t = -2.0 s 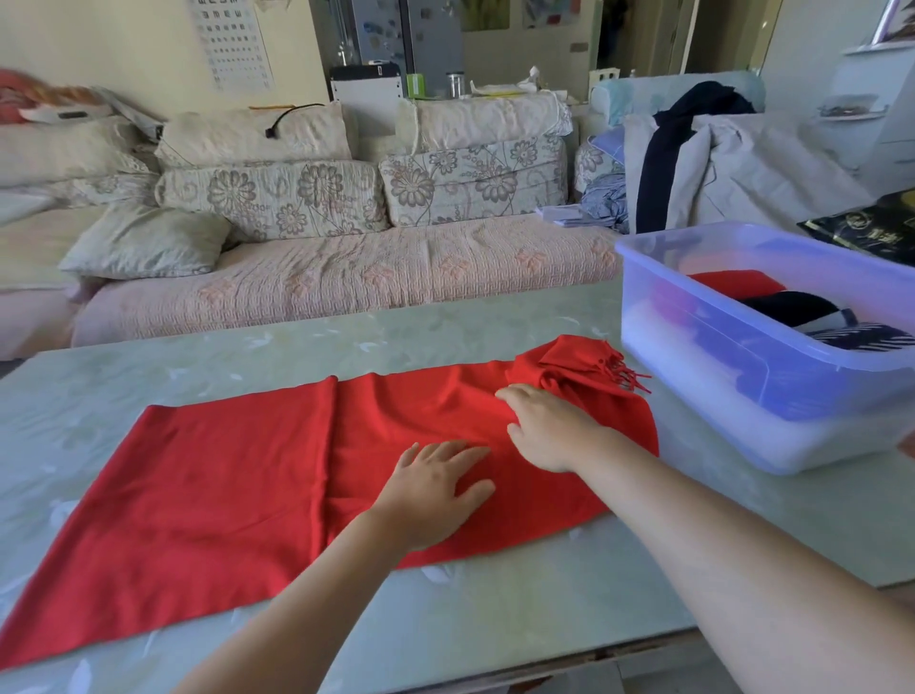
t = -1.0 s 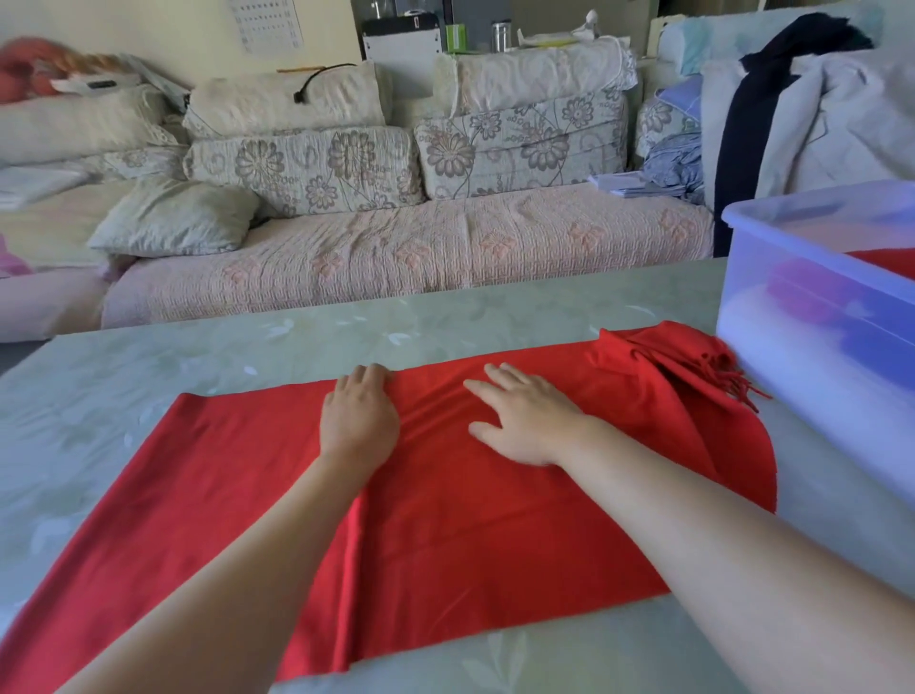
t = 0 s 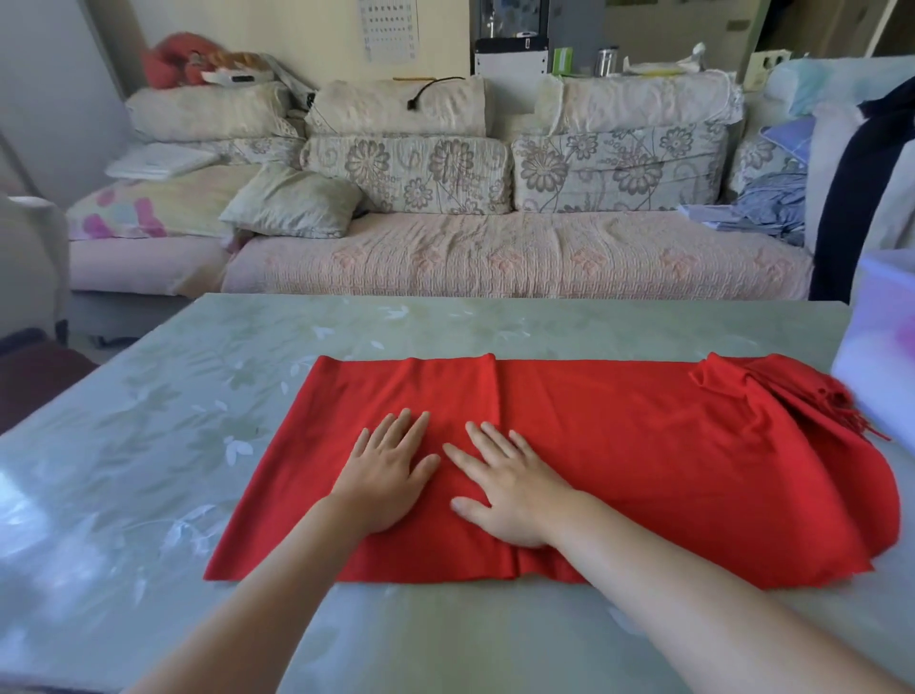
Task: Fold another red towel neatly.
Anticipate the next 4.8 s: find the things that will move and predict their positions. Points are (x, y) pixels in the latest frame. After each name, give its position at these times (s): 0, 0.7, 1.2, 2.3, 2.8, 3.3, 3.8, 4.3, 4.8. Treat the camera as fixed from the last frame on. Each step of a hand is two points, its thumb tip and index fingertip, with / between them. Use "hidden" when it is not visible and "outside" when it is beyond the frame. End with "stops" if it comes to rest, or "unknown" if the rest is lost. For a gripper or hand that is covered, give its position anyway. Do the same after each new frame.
red fringed towel: (565, 465) (469, 450) (385, 471) (552, 466) (632, 498) (621, 477) (514, 463) (518, 449) (521, 450)
left hand: (434, 453)/(424, 409) (291, 462)/(287, 420) (237, 446)/(222, 435) (474, 376)/(470, 387) (654, 435)/(648, 426) (548, 497)/(532, 440) (384, 463)/(392, 424) (597, 568)/(604, 519) (582, 499)/(550, 490)
right hand: (453, 496)/(447, 436) (305, 454)/(306, 417) (287, 372)/(263, 370) (540, 303)/(515, 312) (668, 370)/(640, 346) (653, 449)/(637, 420) (634, 499)/(596, 443) (715, 527)/(667, 520) (629, 548)/(597, 534)

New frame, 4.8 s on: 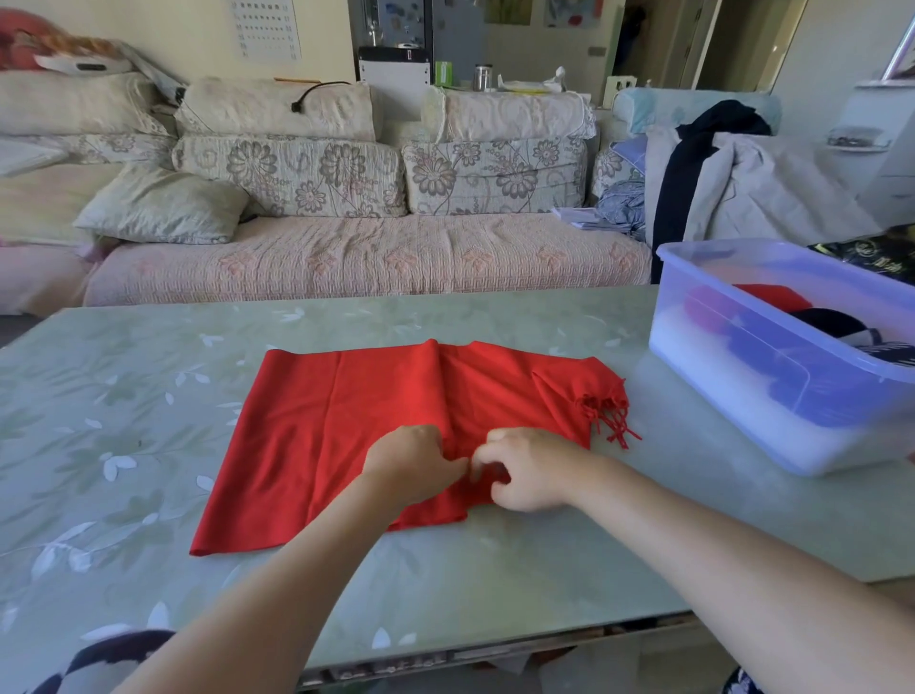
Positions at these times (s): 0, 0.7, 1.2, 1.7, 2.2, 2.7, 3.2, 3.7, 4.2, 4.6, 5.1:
red fringed towel: (407, 422) (421, 432) (413, 434) (411, 447) (406, 439) (419, 433) (405, 436) (419, 434) (435, 419) (435, 406) (436, 409)
left hand: (462, 456)/(436, 454) (405, 421)/(418, 418) (335, 422)/(330, 409) (308, 382)/(307, 358) (310, 388)/(318, 363) (392, 405)/(385, 371) (536, 467)/(525, 420) (604, 445)/(587, 398) (572, 380)/(588, 380) (579, 370)/(594, 364) (542, 410)/(545, 419)
right hand: (495, 486)/(473, 481) (469, 446)/(475, 466) (436, 401)/(430, 401) (428, 356)/(412, 346) (405, 372)/(398, 357) (521, 400)/(500, 383) (600, 406)/(566, 405) (679, 406)/(662, 390) (663, 386)/(637, 393) (639, 398)/(634, 387) (585, 384)/(610, 406)

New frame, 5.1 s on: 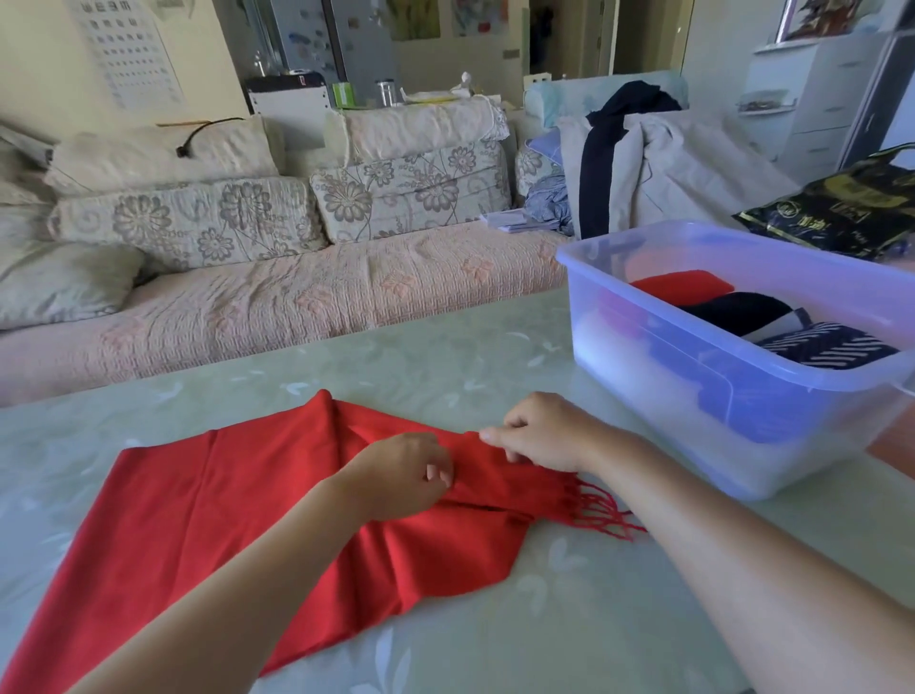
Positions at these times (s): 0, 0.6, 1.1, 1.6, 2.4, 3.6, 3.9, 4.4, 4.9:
red fringed towel: (293, 508) (300, 505) (309, 503) (295, 498) (281, 509) (370, 482) (392, 471) (357, 499) (212, 567)
left hand: (435, 478)/(447, 483) (462, 402)/(465, 395) (474, 418)/(486, 405) (444, 431)/(447, 416) (459, 431)/(461, 436) (540, 395)/(562, 393) (577, 400)/(617, 387) (416, 353)/(422, 349) (139, 477)/(184, 434)
right hand: (482, 435)/(516, 456) (536, 396)/(532, 406) (552, 410)/(527, 413) (554, 429)/(517, 406) (485, 421)/(472, 412) (631, 421)/(606, 409) (620, 419)/(610, 399) (475, 416)/(474, 416) (174, 522)/(155, 497)

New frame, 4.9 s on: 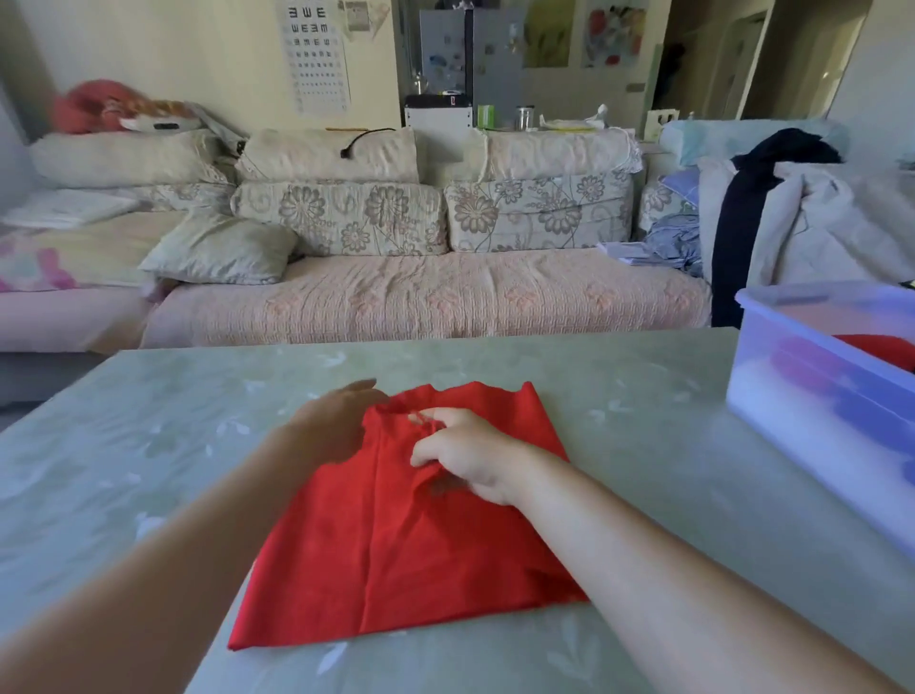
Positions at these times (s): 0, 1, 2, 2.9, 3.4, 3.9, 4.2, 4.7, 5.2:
red fringed towel: (415, 515) (435, 497) (390, 518) (416, 510) (428, 518) (427, 513) (418, 514) (413, 507) (399, 505)
left hand: (353, 426)/(385, 398) (347, 511)/(337, 516) (316, 482)/(334, 478) (305, 378)/(317, 370) (362, 425)/(376, 409) (343, 432)/(358, 394) (343, 425)/(335, 395) (367, 491)/(363, 452) (343, 608)/(344, 528)
right hand: (413, 468)/(395, 445) (375, 602)/(390, 552) (416, 494)/(404, 486) (448, 415)/(452, 385) (454, 404)/(456, 391) (468, 386)/(469, 382) (449, 409)/(437, 399) (469, 494)/(476, 448) (440, 605)/(426, 530)

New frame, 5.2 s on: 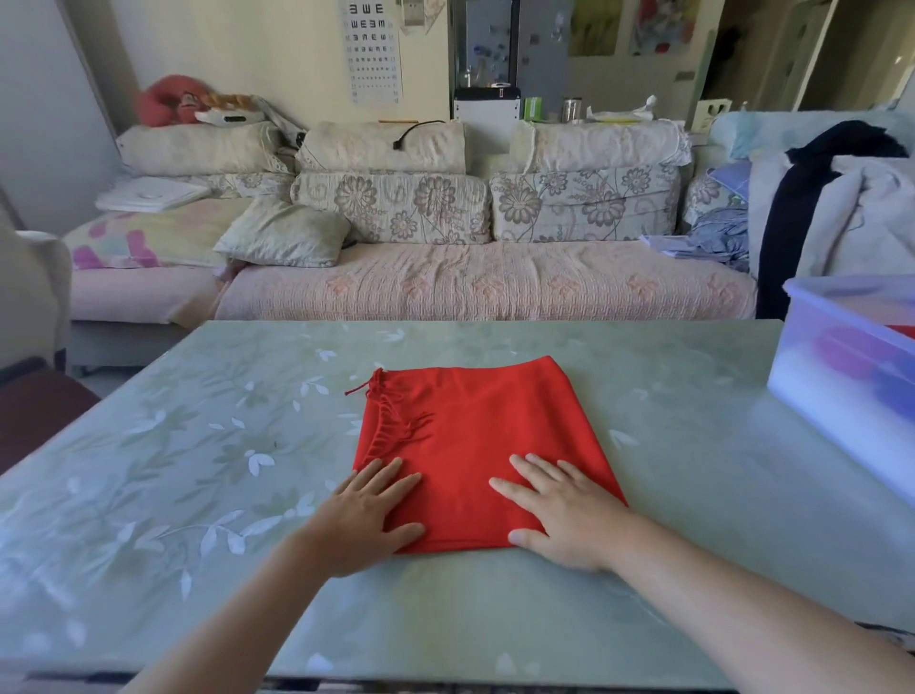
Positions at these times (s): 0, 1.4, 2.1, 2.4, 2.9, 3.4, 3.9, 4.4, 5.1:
red fringed towel: (472, 451) (509, 466) (504, 467) (499, 465) (499, 470) (507, 480) (508, 481) (507, 451) (513, 482)
left hand: (429, 527)/(422, 469) (491, 547)/(500, 520) (361, 594)/(331, 617) (385, 517)/(381, 533) (409, 564)/(417, 542) (393, 535)/(414, 536) (402, 457)/(421, 453) (395, 343)/(410, 331) (405, 472)/(401, 474)
right hand: (509, 532)/(493, 474) (581, 494)/(557, 484) (478, 531)/(447, 514) (464, 543)/(449, 512) (593, 553)/(547, 524) (604, 536)/(607, 542) (577, 454)/(568, 459) (608, 335)/(590, 320) (618, 444)/(606, 445)

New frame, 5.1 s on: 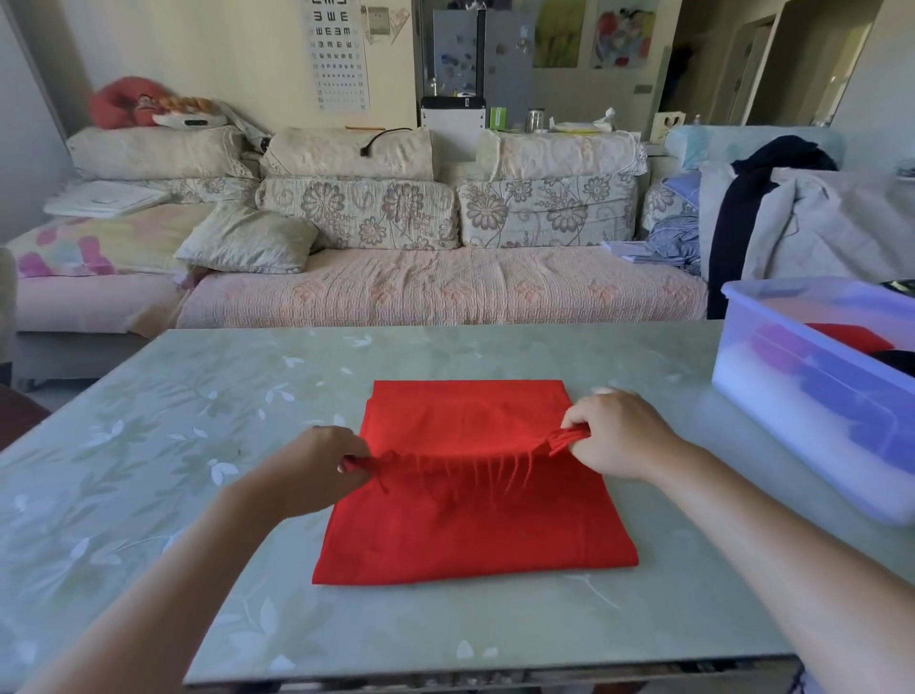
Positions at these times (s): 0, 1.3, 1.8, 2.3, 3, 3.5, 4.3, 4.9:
red fringed towel: (472, 479) (470, 486) (472, 492) (470, 487) (471, 479) (472, 475) (474, 514) (474, 515)
left hand: (368, 474)/(364, 476) (422, 488)/(421, 485) (376, 389)/(384, 389) (375, 392)/(374, 400) (394, 379)/(406, 359) (382, 373)/(392, 377) (341, 557)/(370, 559) (456, 541)/(454, 468)
right hand: (569, 439)/(559, 440) (520, 486)/(500, 476) (552, 381)/(551, 386) (552, 381)/(560, 392) (539, 380)/(532, 361) (539, 373)/(532, 375) (592, 538)/(580, 545) (503, 522)/(490, 457)

